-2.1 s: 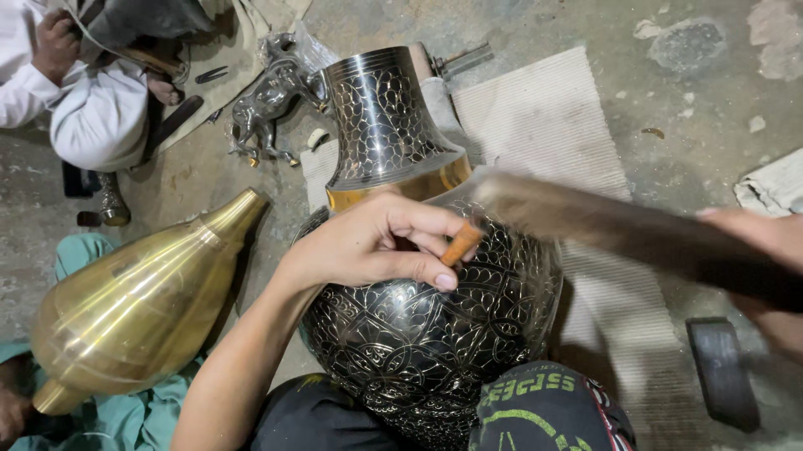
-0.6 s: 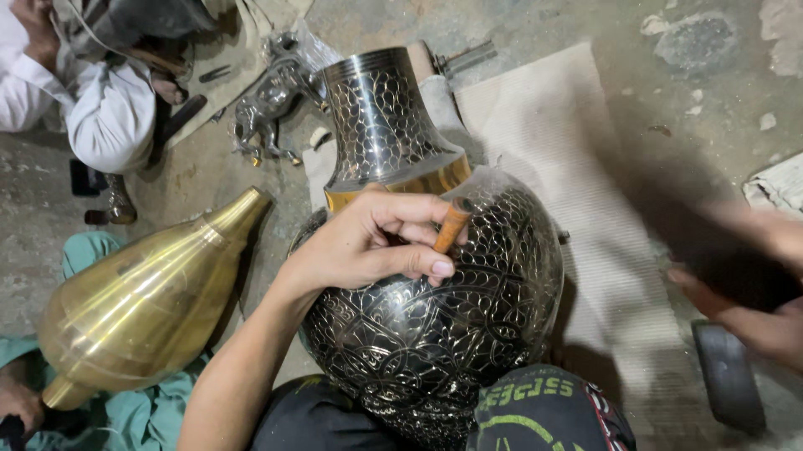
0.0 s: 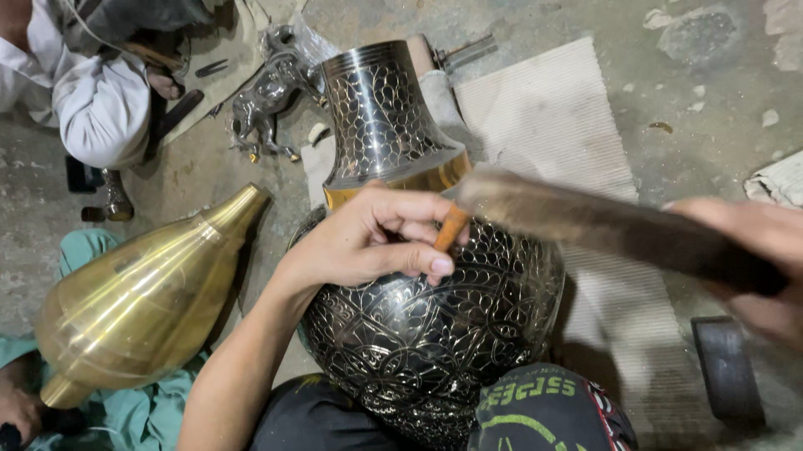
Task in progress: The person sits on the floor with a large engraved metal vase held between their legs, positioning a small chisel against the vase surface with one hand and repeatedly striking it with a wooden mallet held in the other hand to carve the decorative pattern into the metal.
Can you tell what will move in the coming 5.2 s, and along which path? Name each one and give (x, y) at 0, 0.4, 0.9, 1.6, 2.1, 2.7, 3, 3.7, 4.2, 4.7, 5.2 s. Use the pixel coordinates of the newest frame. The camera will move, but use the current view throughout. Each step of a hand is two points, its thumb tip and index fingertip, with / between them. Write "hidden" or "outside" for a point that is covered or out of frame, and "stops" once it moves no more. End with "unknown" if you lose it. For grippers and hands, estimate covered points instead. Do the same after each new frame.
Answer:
small orange-handled chisel: (450, 229) (452, 228) (454, 231) (466, 232) (474, 242) (471, 230) stops
flat wooden mallet stick: (621, 233) (775, 173) (735, 142) (759, 165) (748, 212) (618, 250) (691, 214) (726, 209) (706, 210) (688, 205) (719, 205)
left hand: (442, 263)/(461, 238) (440, 264)/(464, 236) (442, 275)/(467, 243) (455, 277)/(481, 239) (458, 284)/(464, 271) (456, 275)/(486, 224) (452, 275)/(485, 223) (455, 265)/(486, 225) (452, 262)/(483, 226) (454, 263)/(482, 230) (454, 263)/(482, 235)
right hand: (691, 272)/(696, 234) (709, 237)/(700, 243) (693, 271)/(687, 221) (688, 283)/(687, 299) (704, 311)/(694, 262) (678, 303)/(664, 244) (701, 285)/(700, 247) (705, 279)/(696, 246) (698, 267)/(697, 236) (707, 272)/(701, 226) (703, 271)/(689, 233)

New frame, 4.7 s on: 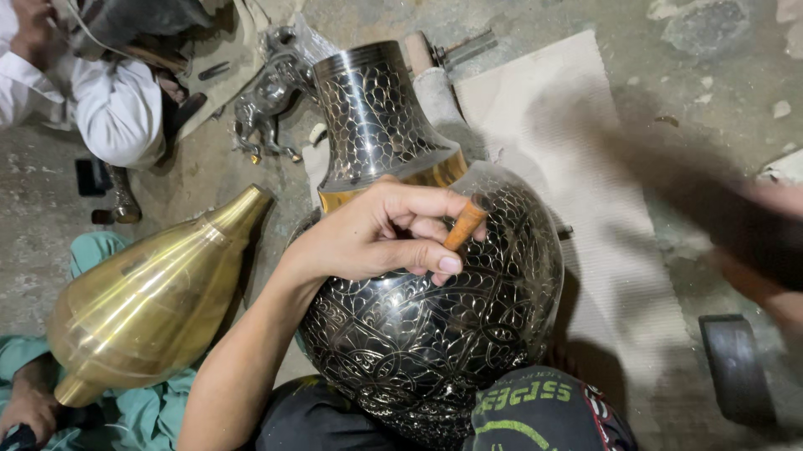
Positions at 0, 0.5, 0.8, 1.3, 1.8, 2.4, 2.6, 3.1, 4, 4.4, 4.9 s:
small orange-handled chisel: (463, 227) (464, 229) (466, 230) (479, 226) (488, 239) (490, 246) (475, 225) (478, 230) (476, 224) stops
flat wooden mallet stick: (696, 200) (729, 200) (732, 232) (613, 263) (753, 261) (628, 272) (669, 269) (642, 242) (641, 229) (636, 230) (709, 208)
left hand: (453, 264)/(480, 230) (453, 264)/(481, 236) (451, 269)/(481, 237) (464, 274)/(498, 223) (469, 285)/(494, 263) (469, 288)/(470, 277) (461, 268)/(490, 223) (464, 274)/(496, 224) (462, 265)/(496, 220) stops
right hand: (717, 269)/(711, 221) (712, 268)/(698, 229) (700, 271)/(707, 230) (684, 322)/(673, 266) (715, 325)/(710, 261) (685, 339)/(678, 277) (680, 324)/(687, 274) (699, 300)/(691, 251) (712, 286)/(697, 243) (690, 278)/(689, 239) (679, 274)/(686, 245)

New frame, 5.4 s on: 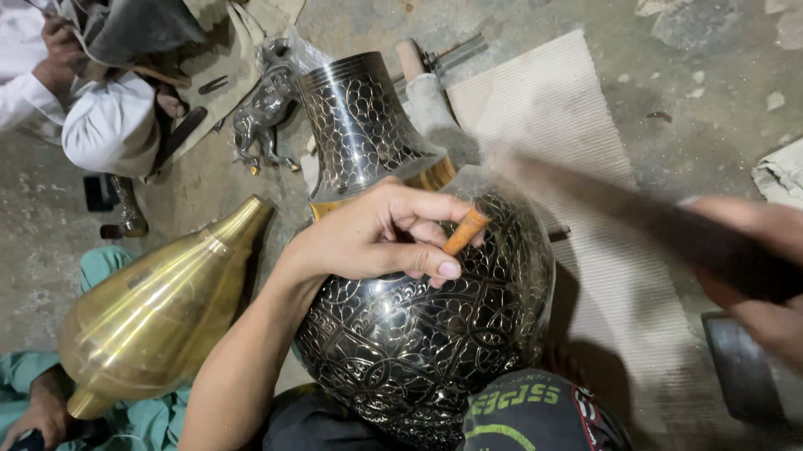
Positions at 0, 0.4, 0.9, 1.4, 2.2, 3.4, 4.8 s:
small orange-handled chisel: (465, 232) (482, 238) (489, 252) (498, 264) (481, 240) stops
flat wooden mallet stick: (652, 225) (616, 279) (650, 273) (621, 296) (716, 243) (763, 193) (622, 268)
left hand: (451, 273)/(484, 233) (469, 283)/(501, 239) (469, 293)/(509, 256) (475, 302)/(495, 290) (474, 283)/(499, 233) (468, 276)/(502, 226) (472, 282)/(500, 244)
right hand: (697, 279)/(688, 229) (671, 324)/(660, 270) (697, 329)/(707, 270) (680, 356)/(676, 297) (695, 291)/(709, 240) (692, 290)/(680, 276) (676, 341)/(658, 277)

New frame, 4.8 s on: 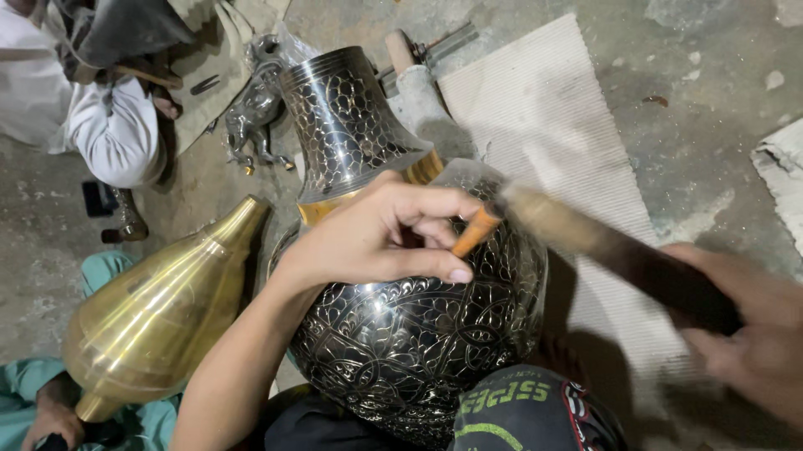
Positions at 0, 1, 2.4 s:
small orange-handled chisel: (474, 233) (502, 256) (493, 246)
flat wooden mallet stick: (621, 257) (721, 295) (643, 269)
left hand: (466, 277)/(494, 238) (473, 301)/(506, 279) (473, 283)/(515, 245)
right hand: (677, 329)/(658, 264) (677, 333)/(681, 298) (671, 330)/(670, 269)

